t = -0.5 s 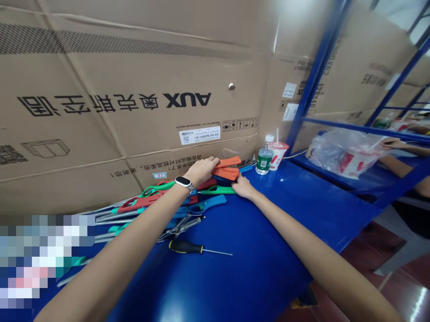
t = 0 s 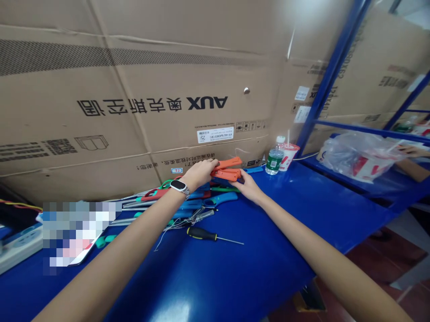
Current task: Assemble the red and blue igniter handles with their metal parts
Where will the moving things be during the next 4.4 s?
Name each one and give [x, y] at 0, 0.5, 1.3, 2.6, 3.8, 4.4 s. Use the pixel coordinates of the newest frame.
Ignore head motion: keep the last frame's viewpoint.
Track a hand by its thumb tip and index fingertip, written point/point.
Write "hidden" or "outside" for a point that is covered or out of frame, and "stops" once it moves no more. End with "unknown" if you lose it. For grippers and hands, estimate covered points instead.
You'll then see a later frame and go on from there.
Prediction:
orange-red igniter handle: [228, 163] [222, 168] [214, 172] [152, 236] [163, 212] [175, 211]
orange-red igniter handle: [227, 174] [222, 181] [211, 187] [165, 271] [172, 260] [172, 260]
black and yellow screwdriver: [206, 235] [206, 235] [206, 235] [206, 235] hidden [197, 221]
left hand: [209, 174]/[216, 171] [216, 184]/[210, 178] [209, 183]/[200, 180] [139, 238]/[117, 260] [148, 243]/[149, 239] [142, 230]/[145, 228]
right hand: [228, 182]/[228, 172] [228, 184]/[227, 172] [216, 181]/[213, 184] [171, 259]/[174, 241] [182, 212]/[175, 209] [185, 229]/[187, 224]

